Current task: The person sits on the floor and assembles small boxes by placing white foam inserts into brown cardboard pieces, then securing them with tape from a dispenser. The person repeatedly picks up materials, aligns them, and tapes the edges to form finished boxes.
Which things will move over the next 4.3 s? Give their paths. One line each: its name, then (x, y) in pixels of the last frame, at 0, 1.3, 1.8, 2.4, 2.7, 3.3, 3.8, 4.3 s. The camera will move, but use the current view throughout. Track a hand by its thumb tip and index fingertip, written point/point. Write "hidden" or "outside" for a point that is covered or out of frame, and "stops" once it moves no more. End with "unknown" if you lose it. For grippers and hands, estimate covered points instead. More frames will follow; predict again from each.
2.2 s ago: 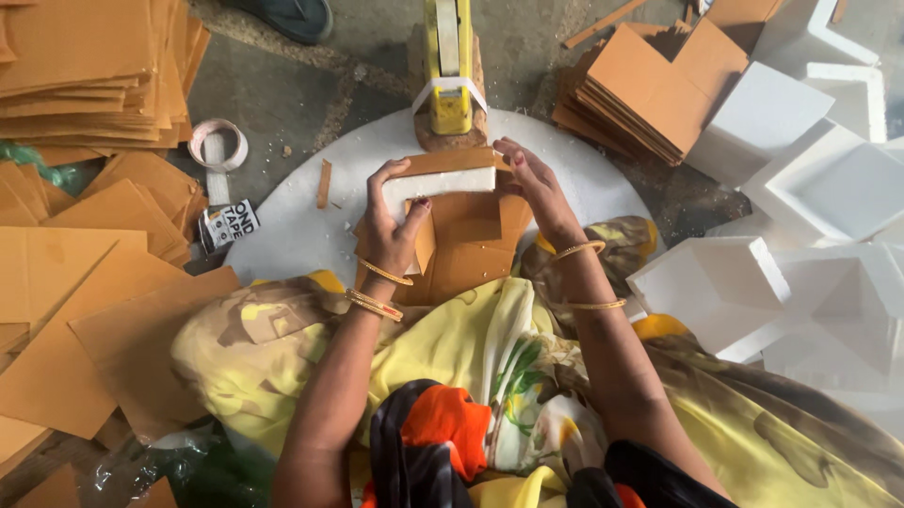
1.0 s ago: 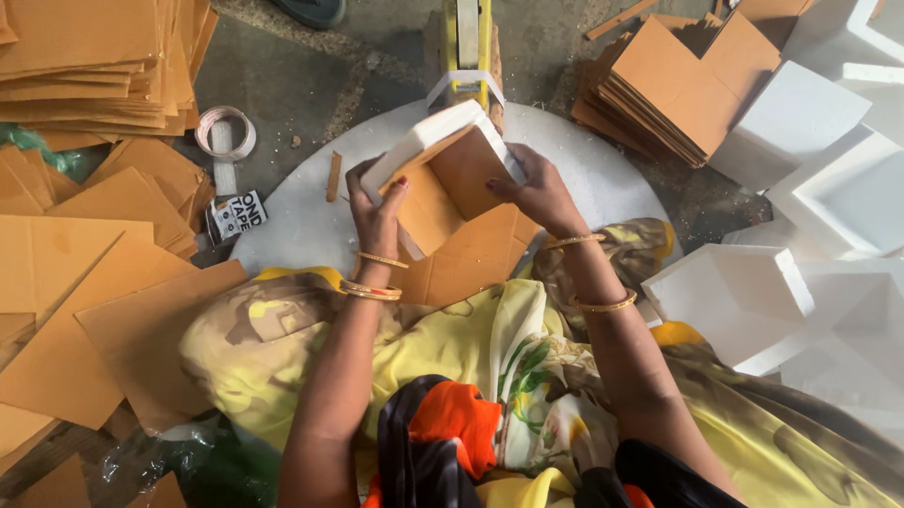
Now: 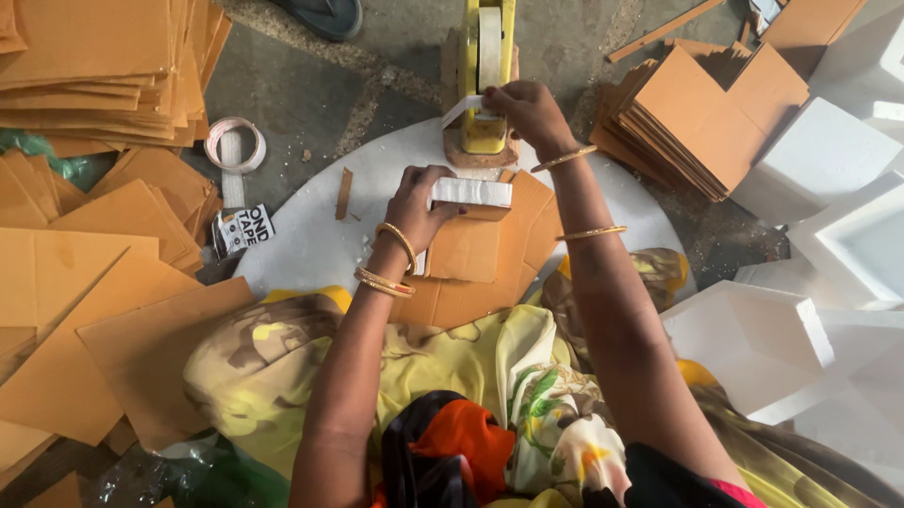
cardboard-covered foam corner: (463, 226) (478, 211) (477, 212) (485, 238) (465, 205) (470, 228) (469, 231) (477, 216)
left hand: (464, 208)/(449, 175) (472, 198)/(460, 163) (468, 195)/(461, 159) (464, 243)/(471, 210) (447, 205)/(412, 176) (467, 210)/(453, 175) (463, 207)/(448, 178) (471, 195)/(451, 172)
right hand: (495, 89)/(492, 101) (526, 183)/(535, 165) (494, 147)/(506, 89) (512, 176)/(522, 157) (519, 214)/(514, 198) (495, 222)/(507, 194) (498, 102)/(500, 110) (489, 204)/(485, 207)

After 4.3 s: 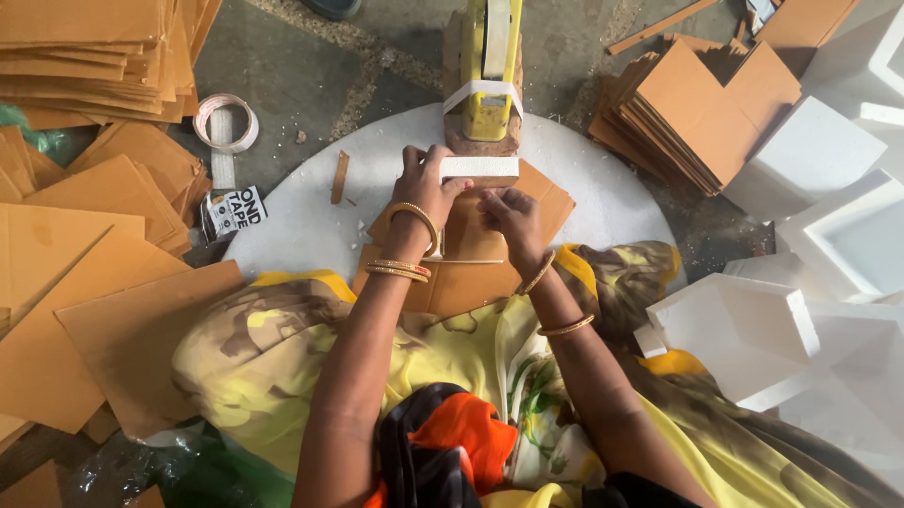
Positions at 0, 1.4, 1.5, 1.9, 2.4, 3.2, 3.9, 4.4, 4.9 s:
cardboard-covered foam corner: (475, 205) (488, 231) (488, 230) (475, 190) (476, 198) (482, 221) (502, 207) (502, 211) (507, 216)
left hand: (469, 183)/(449, 159) (463, 230)/(472, 203) (464, 232)/(473, 204) (436, 185)/(408, 159) (413, 199)/(402, 182) (451, 196)/(444, 177) (490, 178)/(477, 158) (492, 186)/(479, 157) (496, 212)/(482, 163)
right hand: (487, 193)/(482, 196) (503, 200)/(536, 138) (507, 197)/(535, 148) (521, 216)/(523, 175) (504, 251)/(505, 192) (493, 76)/(490, 89) (501, 205)/(516, 158) (492, 220)/(502, 163) (501, 138)/(521, 85)

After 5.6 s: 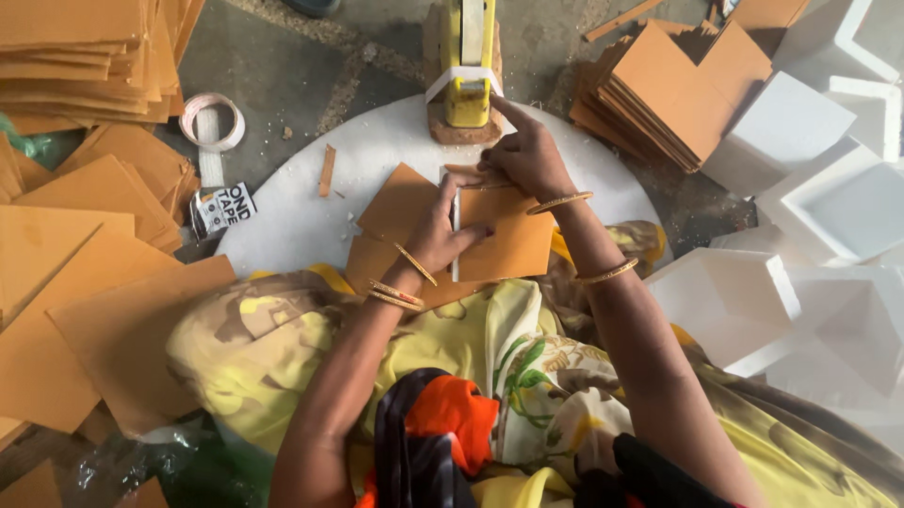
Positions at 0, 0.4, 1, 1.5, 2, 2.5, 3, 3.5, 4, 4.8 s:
cardboard-covered foam corner: (500, 229) (506, 233) (503, 235) (510, 244) hidden hidden hidden hidden hidden hidden
white foam corner insert: (840, 202) (840, 202) (840, 202) (840, 202) (840, 202) (840, 202) (863, 219) (565, 180) (526, 205) (517, 200)
L-shaped brown cardboard piece: (403, 233) (403, 233) (403, 233) (403, 233) (403, 233) (403, 233) (403, 233) (449, 242) (436, 248) (435, 240)
left hand: (489, 230)/(477, 182) (503, 264)/(495, 199) (480, 278)/(475, 181) (394, 238)/(400, 180) (419, 230)/(398, 188) (428, 230)/(410, 189) (402, 219)/(378, 182) (424, 244)/(409, 225) (434, 249)/(431, 244) (394, 238)/(365, 210)
right hand: (491, 157)/(494, 97) (513, 189)/(530, 128) (511, 190)/(512, 167) (558, 165)/(555, 159) (677, 104)/(741, 57) (662, 144)/(709, 102) (817, 177)/(841, 151) (568, 201)/(592, 177) (516, 227)/(540, 201) (509, 243)/(488, 214)

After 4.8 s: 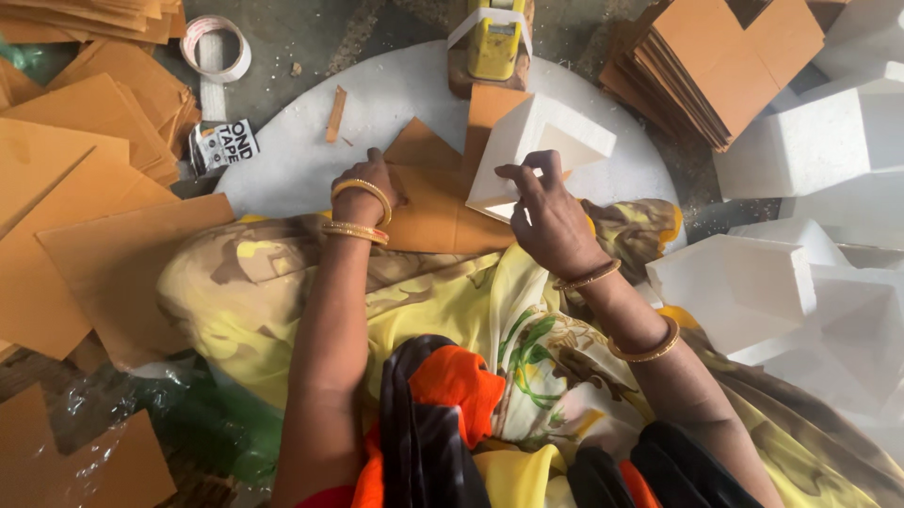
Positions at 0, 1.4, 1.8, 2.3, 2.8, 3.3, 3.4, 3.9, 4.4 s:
white foam corner insert: (537, 159) (495, 210) (484, 222) (498, 227) (482, 209) (483, 181) stops
L-shaped brown cardboard piece: (445, 198) (482, 151) (509, 167) (533, 158) (524, 159) (491, 137) (499, 132) (499, 145) (502, 143)
L-shaped brown cardboard piece: (737, 59) (737, 59) (737, 59) (737, 59) (737, 59) (737, 59) (737, 59) (741, 40) (756, 17)
left hand: (401, 195)/(374, 162) (445, 174)/(421, 170) (469, 188)/(456, 180) (473, 228)/(460, 186) (450, 195)/(442, 161) (469, 169)/(450, 110) (473, 163)/(459, 107) (471, 165)/(464, 117) (473, 163)/(465, 118)
right hand: (522, 206)/(503, 173) (464, 249)/(432, 230) (458, 242)/(447, 216) (520, 200)/(513, 188) (563, 164)/(580, 139) (496, 179)/(511, 144) (499, 176)/(515, 143) (659, 97)/(713, 14) (647, 92)/outside

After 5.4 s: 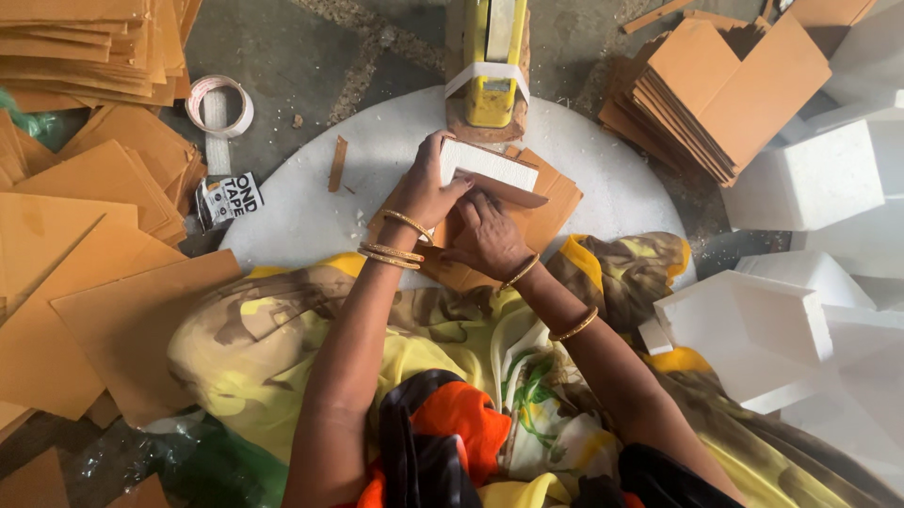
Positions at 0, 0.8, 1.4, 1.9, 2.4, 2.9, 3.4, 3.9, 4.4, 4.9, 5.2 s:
white foam corner insert: (477, 172) (481, 167) (476, 195) (458, 165) (468, 167) (452, 156) (474, 161) (476, 158) stops
L-shaped brown cardboard piece: (483, 214) (491, 233) (644, 165) (499, 214) (528, 192) (487, 205) (478, 197) (483, 192) stops
left hand: (471, 181)/(451, 134) (469, 154)/(447, 126) (469, 159)/(447, 130) (473, 163)/(451, 129) (478, 156)/(456, 127) (475, 156)/(454, 124) (476, 184)/(446, 132) (470, 176)/(438, 129) (478, 174)/(440, 133) (461, 170)/(432, 132) (476, 176)/(433, 136)
right hand: (442, 257)/(458, 193) (555, 201)/(572, 195) (714, 186)/(744, 187) (439, 291)/(446, 231) (481, 253)/(473, 190) (445, 257)/(449, 208) (437, 247)/(460, 186) (443, 237)/(454, 184) (452, 234)/(469, 178) (443, 243)/(449, 191) (438, 245)/(453, 186)

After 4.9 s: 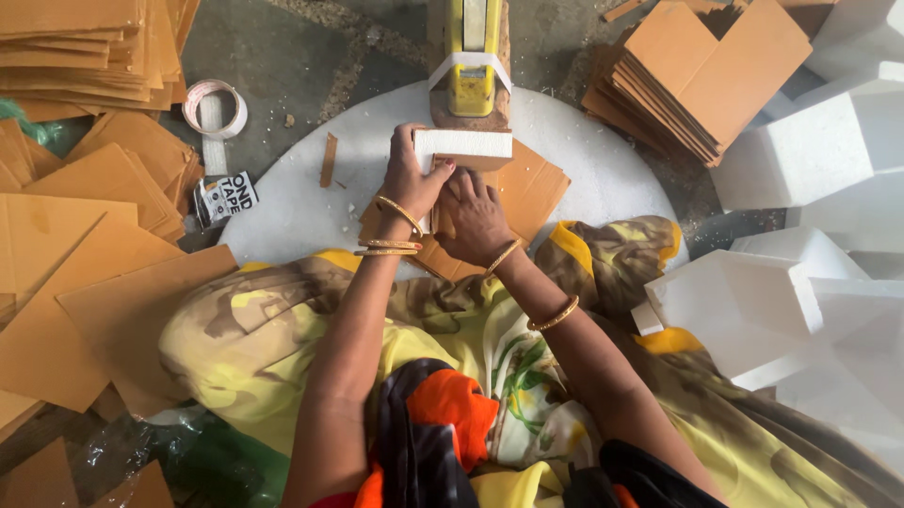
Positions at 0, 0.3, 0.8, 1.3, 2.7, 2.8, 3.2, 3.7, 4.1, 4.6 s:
white foam corner insert: (460, 147) (461, 147) (461, 145) (462, 145) (467, 139) (468, 139) (469, 140) (464, 149) (465, 160) (474, 203)
L-shaped brown cardboard piece: hidden hidden hidden hidden hidden hidden hidden (467, 134) (464, 145) (471, 173)
L-shaped brown cardboard piece: (463, 183) (469, 183) (471, 186) (474, 185) (476, 188) (475, 189) (478, 189) (473, 198) (475, 208) (474, 232)
left hand: (450, 164)/(420, 128) (465, 169)/(421, 132) (460, 159)/(422, 123) (457, 158)/(427, 124) (462, 156)/(431, 128) (461, 156)/(430, 126) (460, 155)/(430, 125) (456, 167)/(426, 135) (463, 177)/(435, 141) (455, 213)/(430, 171)
right hand: (436, 237)/(440, 185) (432, 240)/(444, 181) (437, 257)/(443, 197) (433, 257)/(444, 200) (478, 160)/(485, 170) (476, 161)/(492, 166) (512, 110)/(530, 67) (486, 106)/(507, 58) (486, 128)/(501, 69) (485, 154)/(493, 123)

